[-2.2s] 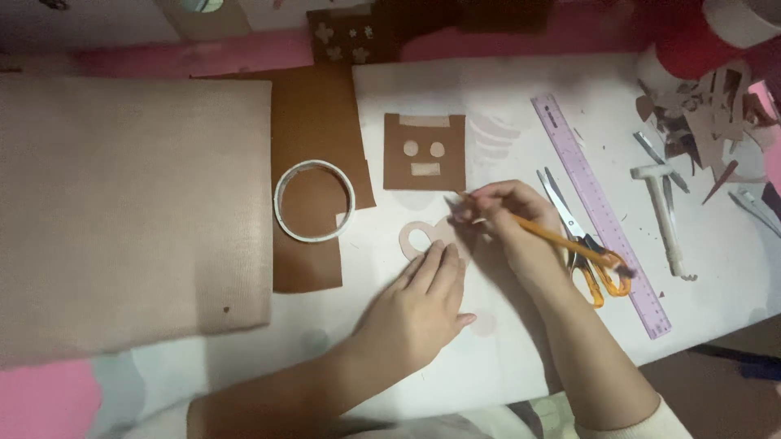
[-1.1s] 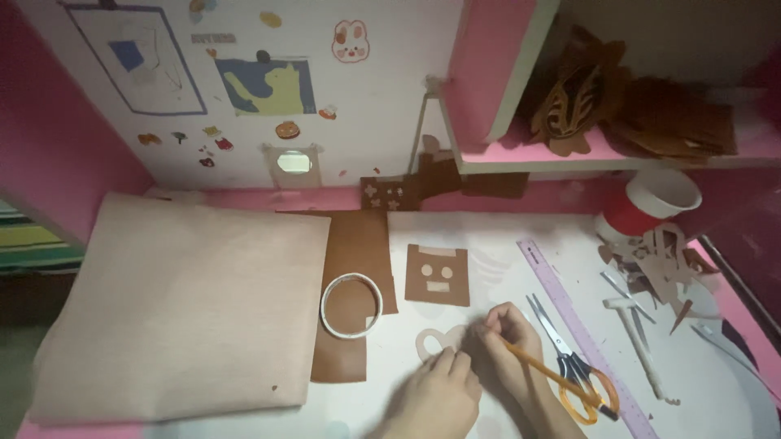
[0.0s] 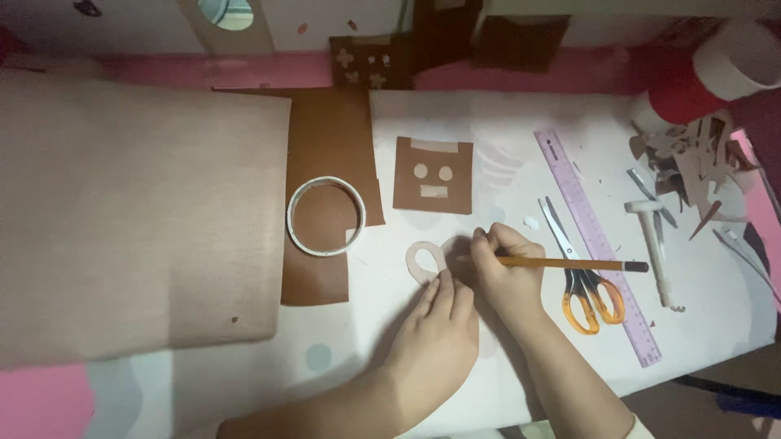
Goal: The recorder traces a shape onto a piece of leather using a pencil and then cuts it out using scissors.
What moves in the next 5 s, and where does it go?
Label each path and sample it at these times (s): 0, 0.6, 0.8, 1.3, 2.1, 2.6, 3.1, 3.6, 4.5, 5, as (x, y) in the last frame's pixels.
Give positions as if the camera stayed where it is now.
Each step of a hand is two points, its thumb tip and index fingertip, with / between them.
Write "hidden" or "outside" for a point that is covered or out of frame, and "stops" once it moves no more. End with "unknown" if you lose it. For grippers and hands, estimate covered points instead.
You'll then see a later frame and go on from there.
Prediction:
orange pencil: (555, 263) (553, 261) (554, 262) (560, 258) (550, 253) (584, 246) (576, 237) (555, 271) (554, 250) (561, 243)
left hand: (459, 327)/(460, 295) (463, 319)/(462, 291) (461, 312)/(457, 286) (459, 314)/(457, 285) (467, 317)/(466, 289) (468, 327)/(472, 288) (475, 299)/(465, 276) (470, 320)/(471, 287) (470, 315)/(467, 287) (470, 312)/(468, 274)
right hand: (479, 236)/(487, 265) (472, 241)/(483, 268) (477, 244)/(485, 267) (484, 242)/(490, 265) (474, 235)/(489, 265) (500, 235)/(505, 248) (505, 213)/(511, 230) (481, 228)/(495, 233) (478, 231)/(492, 256) (482, 227)/(494, 253)

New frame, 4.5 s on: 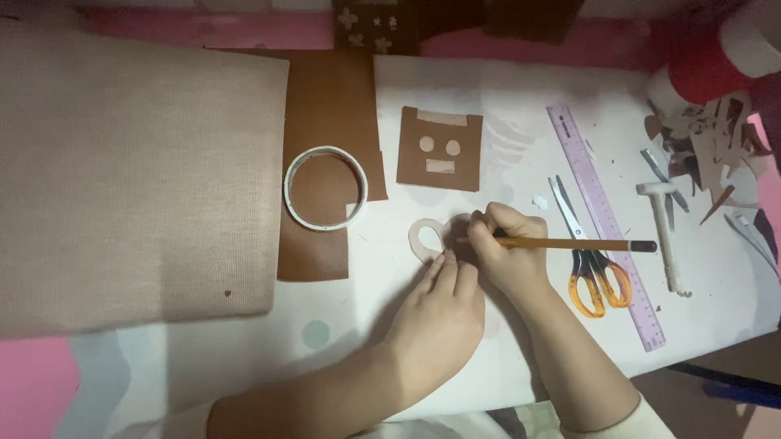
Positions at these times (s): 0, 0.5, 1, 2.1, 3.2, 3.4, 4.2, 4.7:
orange pencil: (558, 243) (565, 235) (556, 243) (543, 247) (552, 242) (540, 247) (549, 251) (559, 253)
left hand: (466, 307)/(463, 277) (466, 303)/(466, 264) (455, 300)/(461, 274) (461, 310)/(462, 282) (458, 308)/(459, 274) (455, 310)/(461, 272) (457, 303)/(461, 268) (459, 296)/(460, 261)
right hand: (478, 219)/(492, 246) (482, 214)/(494, 243) (477, 205)/(485, 227) (468, 214)/(484, 242) (482, 213)/(495, 238) (469, 212)/(482, 241) (475, 218)/(492, 243) (486, 224)/(503, 247)

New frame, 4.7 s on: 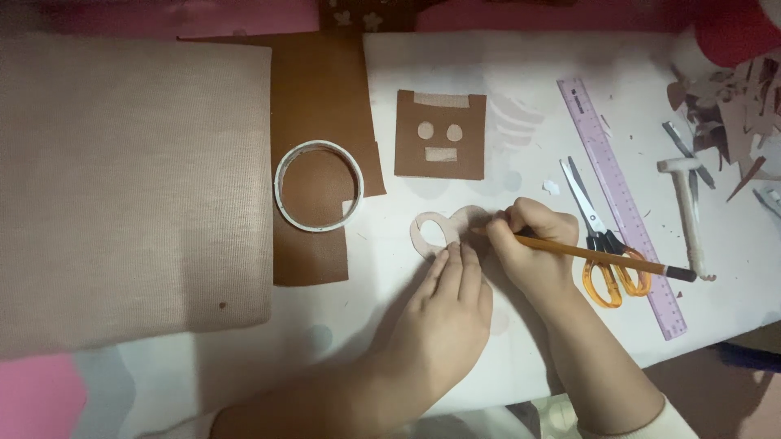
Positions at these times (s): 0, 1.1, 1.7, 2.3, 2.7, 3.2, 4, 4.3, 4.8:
orange pencil: (583, 252) (617, 250) (585, 278) (578, 302) (579, 305) (583, 299) (579, 306) (579, 302) (584, 296)
left hand: (472, 301)/(472, 263) (472, 308)/(475, 263) (462, 317)/(468, 269) (463, 321)/(475, 283) (464, 317)/(471, 285) (463, 316)/(471, 285) (453, 323)/(469, 287) (451, 325)/(469, 290) (460, 326)/(472, 283)
right hand: (499, 220)/(520, 246) (531, 206)/(543, 233) (515, 230)/(533, 224) (501, 255)/(520, 282) (501, 260)/(521, 287) (510, 249)/(525, 285) (503, 257)/(524, 288) (500, 255)/(521, 287) (508, 243)/(526, 275)

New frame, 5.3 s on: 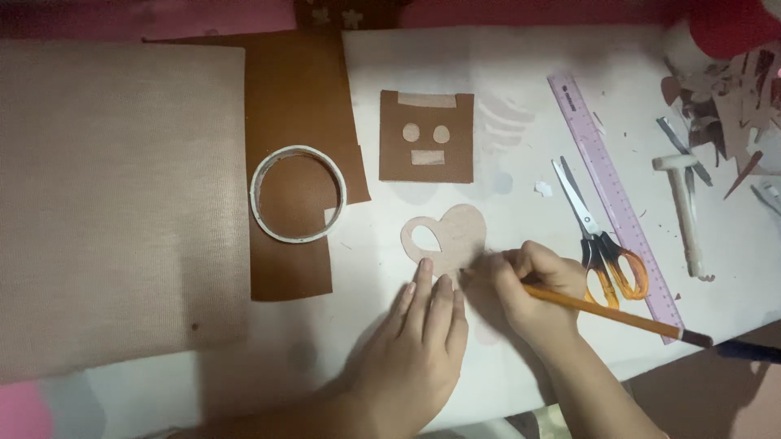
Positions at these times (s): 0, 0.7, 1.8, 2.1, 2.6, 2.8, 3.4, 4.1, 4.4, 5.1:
orange pencil: (587, 307) (579, 304) (578, 307) (588, 303) (588, 305) (597, 301) (609, 281) (565, 313) (554, 312) (573, 313)
right hand: (499, 262)/(521, 292) (492, 262)/(517, 295) (491, 263)/(510, 294) (508, 258)/(521, 291) (502, 261)/(519, 292) (515, 258)/(534, 290) (536, 230)/(555, 257) (475, 261)/(501, 289) (464, 261)/(489, 288) (481, 272)/(508, 298)

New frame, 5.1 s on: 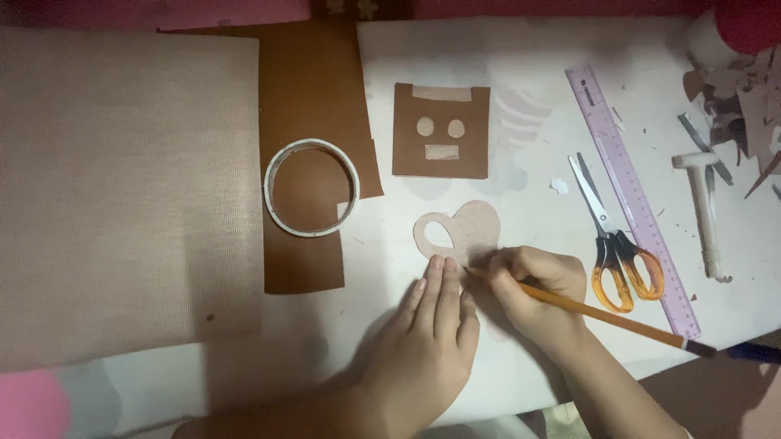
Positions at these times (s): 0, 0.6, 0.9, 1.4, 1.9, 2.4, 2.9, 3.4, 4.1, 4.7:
orange pencil: (588, 311) (573, 304) (576, 309) (587, 317) (640, 311) (568, 304) stops
heart-shaped leather piece: (461, 237) (461, 237) (461, 237) (461, 237) (461, 237) (467, 240) (463, 234) (459, 241) (466, 265) (462, 285)
orange-handled scissors: (609, 233) (609, 233) (609, 233) (609, 233) (609, 233) (609, 233) (624, 243) (623, 253) (632, 248) (625, 260)
left hand: (459, 330)/(464, 297) (459, 330)/(467, 300) (459, 325)/(462, 300) (455, 322)/(462, 301) (452, 309)/(458, 293) (454, 282)/(447, 208) (454, 278)/(444, 245) (467, 299)/(459, 232) (457, 298)/(471, 241) (448, 297)/(471, 318)
right hand: (494, 267)/(522, 294) (482, 254)/(508, 282) (487, 261)/(514, 289) (500, 261)/(523, 296) (587, 239)/(599, 266) (591, 263)/(586, 241) (622, 292)/(665, 282) (629, 313)/(658, 308) (626, 303)/(649, 295) (620, 309)/(643, 297)

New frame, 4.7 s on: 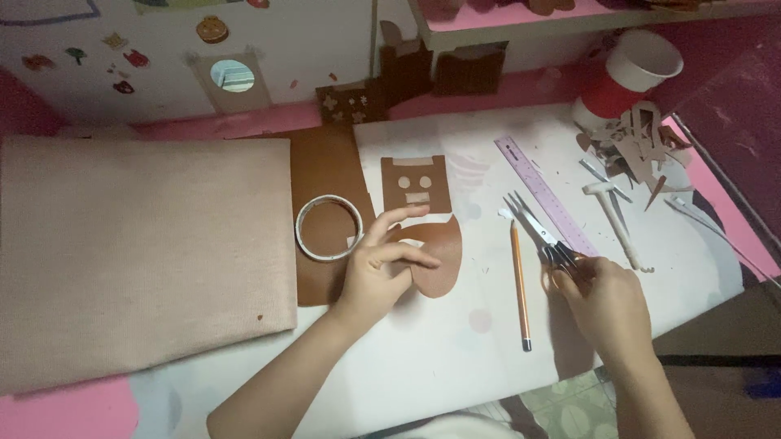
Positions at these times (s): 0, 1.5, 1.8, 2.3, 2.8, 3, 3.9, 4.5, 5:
orange pencil: (520, 284) (520, 284) (520, 284) (520, 284) (520, 284) (520, 284) (519, 274) (625, 281) (717, 247)
heart-shaped leather piece: (428, 257) (486, 247) (495, 247) (509, 263) (612, 185) (634, 141) (651, 130) stops
orange-handled scissors: (554, 245) (563, 228) stops
white tape roll: (330, 228) (330, 228) (330, 228) (330, 228) (330, 228) (330, 228) (361, 193) (549, 250) (673, 217)
left hand: (421, 269)/(435, 272) (460, 258)/(456, 225) (459, 260)/(469, 242) (481, 275)/(483, 270) (451, 248)/(459, 231) (451, 249)/(464, 235) (375, 221)/(369, 211) (529, 282)/(537, 278) (389, 253)/(394, 240)
right hand: (561, 281)/(578, 272) (501, 258)/(495, 260) (511, 266)/(503, 253) (514, 285)/(515, 270) (620, 210)/(620, 198) (659, 159)/(661, 150) (518, 279)/(511, 273) (582, 264)/(601, 269) (713, 219)/(725, 213)

